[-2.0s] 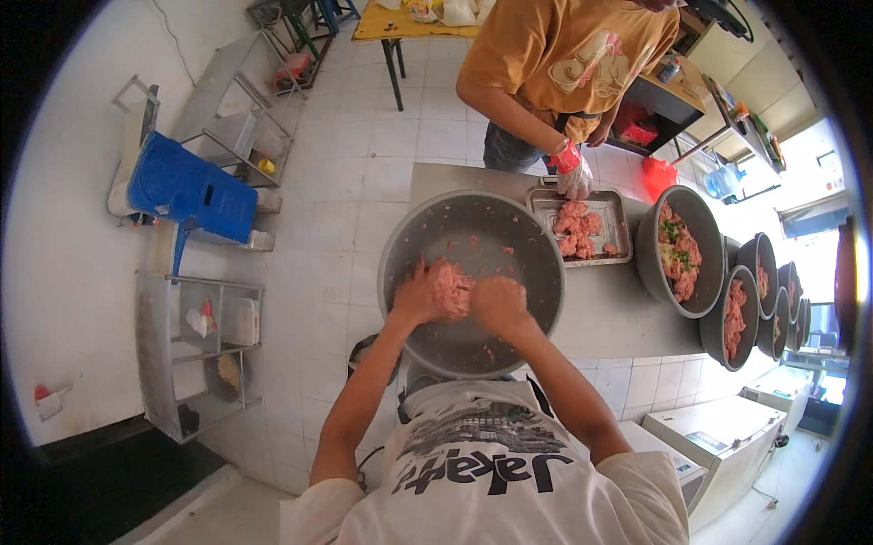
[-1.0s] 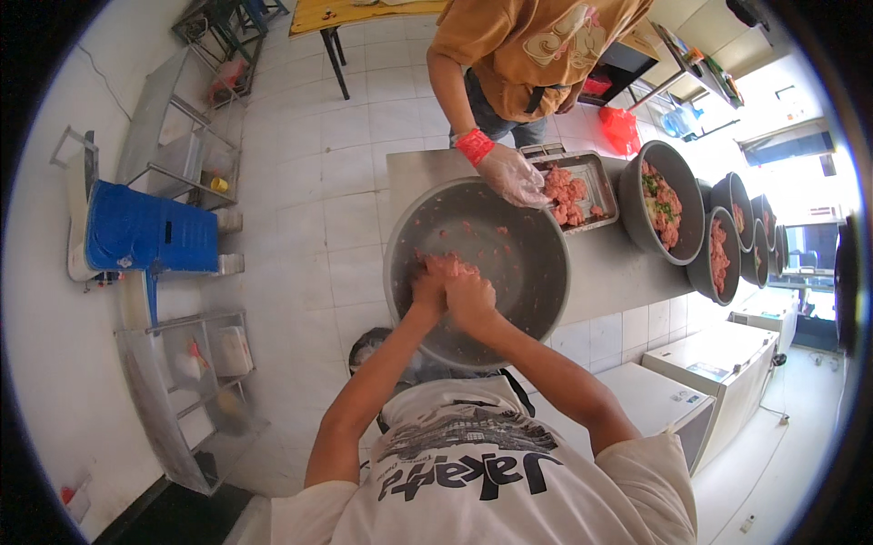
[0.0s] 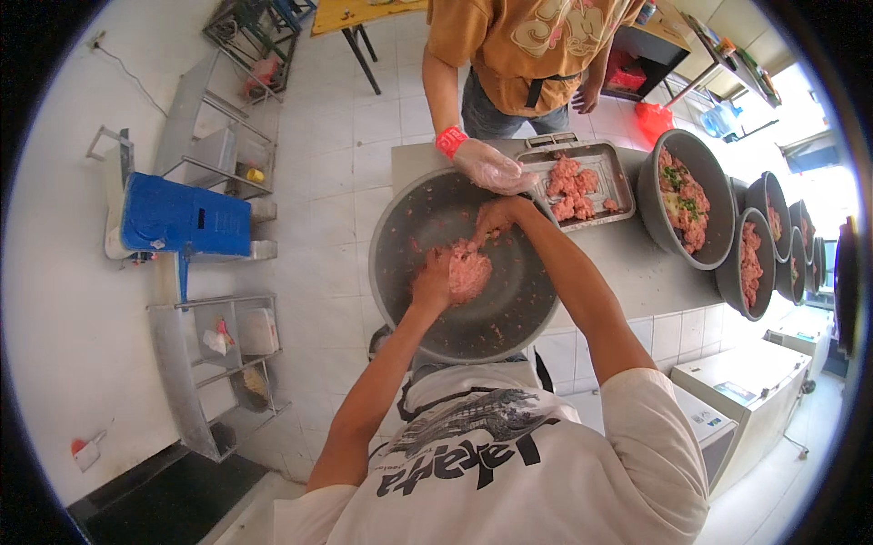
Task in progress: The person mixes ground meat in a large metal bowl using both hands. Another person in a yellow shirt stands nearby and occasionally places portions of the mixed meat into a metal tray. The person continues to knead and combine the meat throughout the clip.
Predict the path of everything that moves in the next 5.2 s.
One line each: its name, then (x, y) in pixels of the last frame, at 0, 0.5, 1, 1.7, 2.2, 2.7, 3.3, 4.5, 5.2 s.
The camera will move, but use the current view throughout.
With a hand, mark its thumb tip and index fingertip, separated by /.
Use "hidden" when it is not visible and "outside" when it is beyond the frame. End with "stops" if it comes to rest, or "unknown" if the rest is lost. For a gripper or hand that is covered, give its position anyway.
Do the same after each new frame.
small knife: (484, 240) hidden hidden hidden hidden (477, 244) (479, 247) (482, 271) hidden
left hand: (460, 295)/(448, 249) (482, 279)/(451, 243) (480, 289)/(448, 253) (488, 283)/(453, 246) (479, 289)/(446, 249) (456, 288)/(448, 246) (458, 303)/(443, 257) (463, 297)/(452, 250) (457, 286)/(451, 256)
right hand: (480, 256)/(483, 248) (483, 239)/(485, 235) (458, 255)/(457, 247) (440, 262)/(442, 250) (471, 255)/(473, 249) (473, 251)/(482, 243) (469, 261)/(486, 255) (499, 273)/(499, 267) (479, 263)/(487, 257)

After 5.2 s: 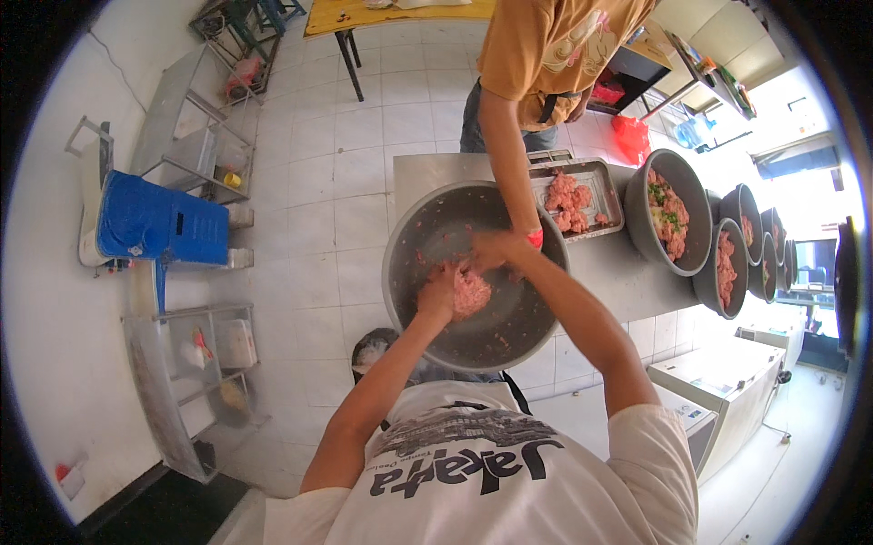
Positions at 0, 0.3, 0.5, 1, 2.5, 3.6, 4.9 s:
left hand: (456, 296)/(449, 266) (455, 302)/(447, 264) (465, 315)/(448, 265) (481, 300)/(459, 268) (470, 311)/(460, 270) (476, 313)/(459, 272) (480, 320)/(456, 274)
right hand: (480, 274)/(487, 267) (475, 258)/(481, 250) (477, 259)/(477, 249) (492, 317)/(493, 318) (490, 291)/(494, 295) (474, 279)/(483, 271) (511, 303)/(517, 311)

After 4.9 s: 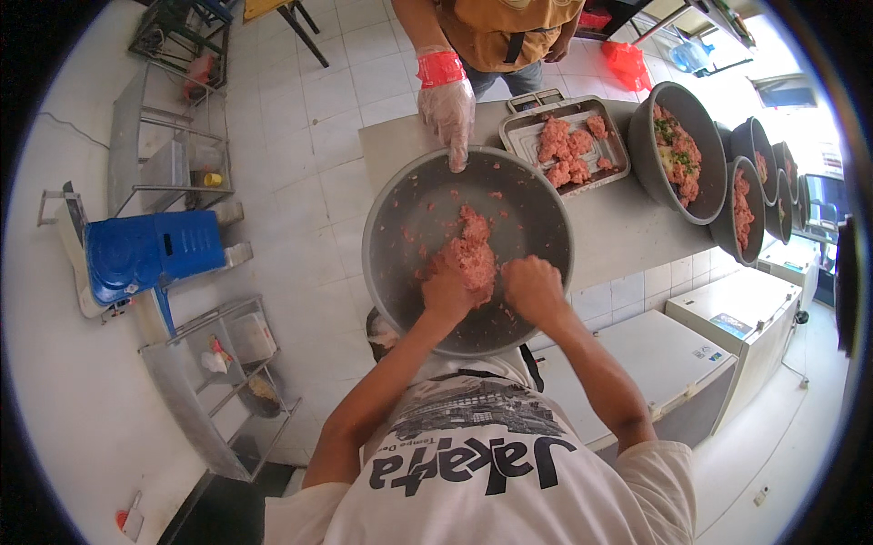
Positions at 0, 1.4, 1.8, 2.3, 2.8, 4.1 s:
large lump of pink ground meat: (467, 267) (463, 272) (465, 268) (462, 261) (453, 267) (449, 267)
small knife: hidden (495, 260) (487, 256) (478, 251) (479, 248) hidden
left hand: (482, 289)/(449, 244) (471, 296)/(441, 257) (460, 277)/(440, 251) (482, 268)/(448, 244) (470, 277)/(439, 240) (459, 289)/(439, 244)
right hand: (510, 275)/(518, 282) (500, 263)/(511, 260) (467, 235)/(468, 231) (488, 239)/(493, 235) (489, 246)/(495, 240) (462, 239)/(473, 230)

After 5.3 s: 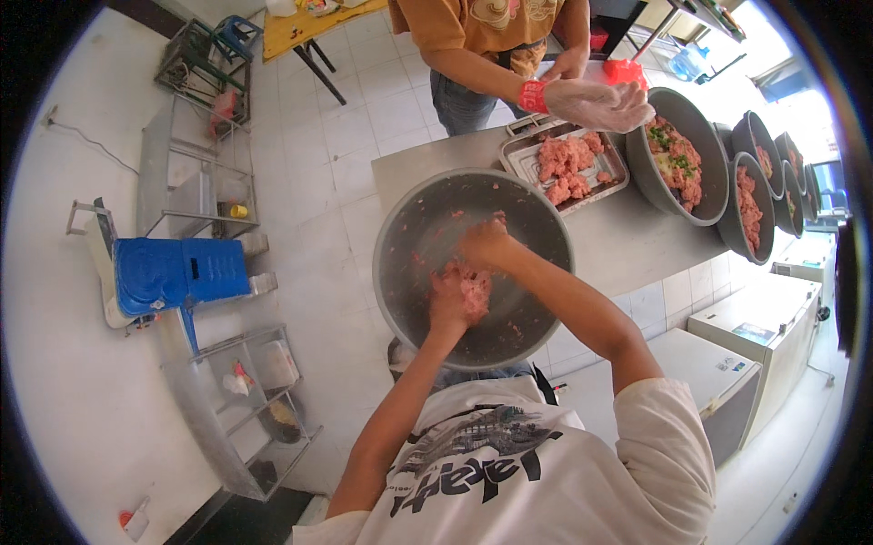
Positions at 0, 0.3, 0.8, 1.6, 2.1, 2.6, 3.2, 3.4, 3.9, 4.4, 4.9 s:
large lump of pink ground meat: (468, 290) (469, 291) (470, 302) (459, 286) (459, 287) (449, 285) (449, 286) (445, 286) (420, 270) (411, 273) (418, 270)
small knife: hidden hidden hidden (496, 265) (486, 258) (477, 251) (495, 259) (502, 262) (521, 270) (484, 289) (438, 285)
left hand: (481, 293)/(463, 267) (476, 302)/(457, 268) (466, 312)/(455, 271) (475, 311)/(452, 256) (482, 297)/(450, 262) (468, 305)/(452, 261) (465, 289)/(429, 256) (458, 287)/(428, 253) (402, 250)/(423, 243) (379, 257)/(427, 245) (390, 262)/(417, 244)
right hand: (481, 267)/(480, 253) (474, 267)/(468, 253) (464, 279)/(462, 268) (508, 275)/(512, 261) (463, 267)/(467, 261) (482, 253)/(490, 241) (503, 284)/(507, 274) (512, 259)/(520, 250) (528, 278)/(534, 279) (503, 304)/(498, 305) (449, 305)/(458, 307)

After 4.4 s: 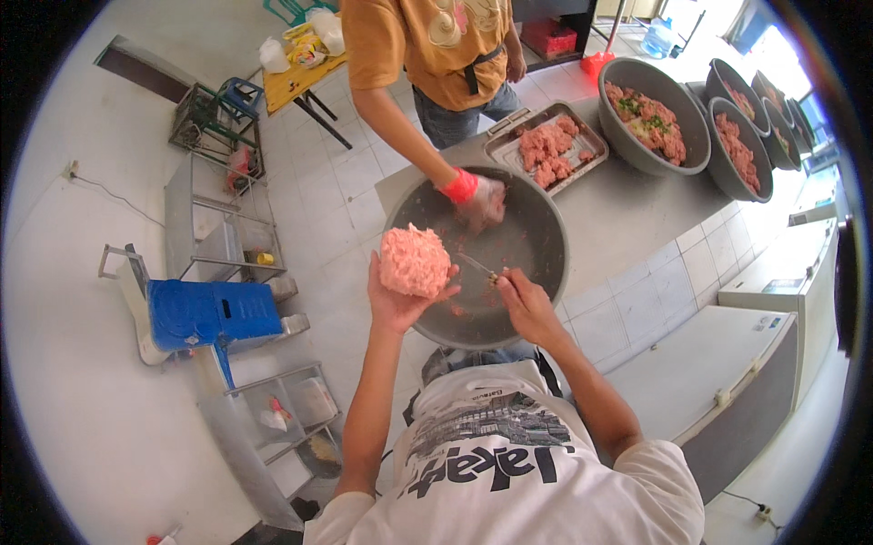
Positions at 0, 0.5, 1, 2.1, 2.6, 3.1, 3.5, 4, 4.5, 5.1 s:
large lump of pink ground meat: (413, 262) (420, 260) (406, 251) (404, 272) (352, 274) (365, 280) (373, 273) (369, 280) (370, 278) (374, 286)
small knife: (484, 270) (439, 269) (453, 264) (514, 274) (501, 268) (488, 261) (479, 292) (496, 289) (516, 286) (519, 281)
left hand: (383, 251)/(424, 236) (394, 255)/(416, 237) (373, 244)/(399, 225) (370, 261)/(401, 245) (314, 278)/(350, 247) (321, 278)/(365, 248) (329, 270)/(374, 241) (328, 277)/(368, 249) (329, 274)/(366, 247) (336, 280)/(372, 255)
right hand: (503, 279)/(501, 284) (451, 285)/(462, 289) (456, 271)/(466, 277) (520, 279)/(519, 284) (487, 263)/(502, 256) (503, 273)/(504, 281) (489, 297)/(494, 291) (524, 304)/(534, 297) (532, 286)/(537, 285) (533, 287)/(532, 282)

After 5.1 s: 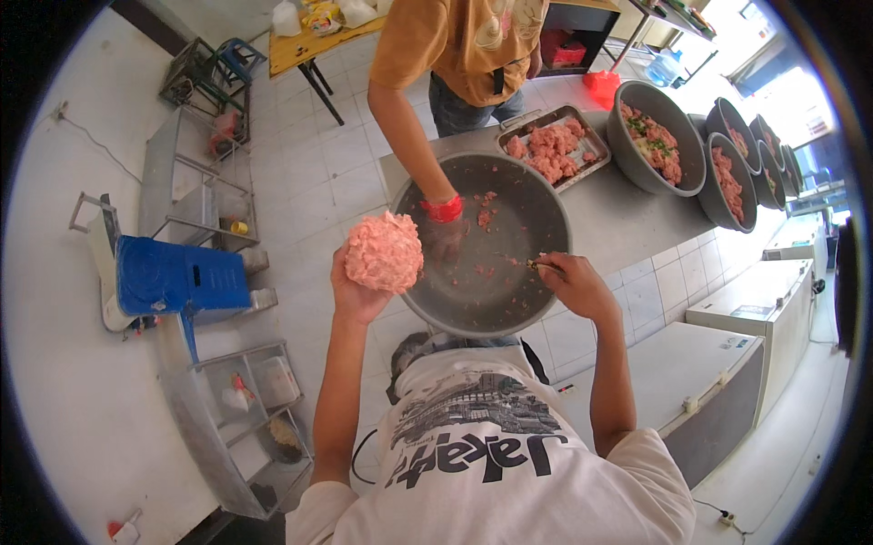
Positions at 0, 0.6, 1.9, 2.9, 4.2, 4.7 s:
large lump of pink ground meat: (383, 252) (375, 256) (438, 246) (470, 274) (497, 274) (495, 280)
small knife: (529, 263) (514, 261) (534, 251) (510, 236) hidden hidden
left hand: (344, 240)/(383, 219) (333, 245)/(370, 223) (436, 232)/(426, 223) (463, 281)/(441, 241) (514, 283)/(503, 248) (515, 287)/(509, 255)
right hand: (544, 270)/(540, 265) (532, 267)/(530, 263) (554, 255)/(550, 260) (529, 241)/(528, 240) (524, 256)/(530, 256) (523, 249)/(528, 248)

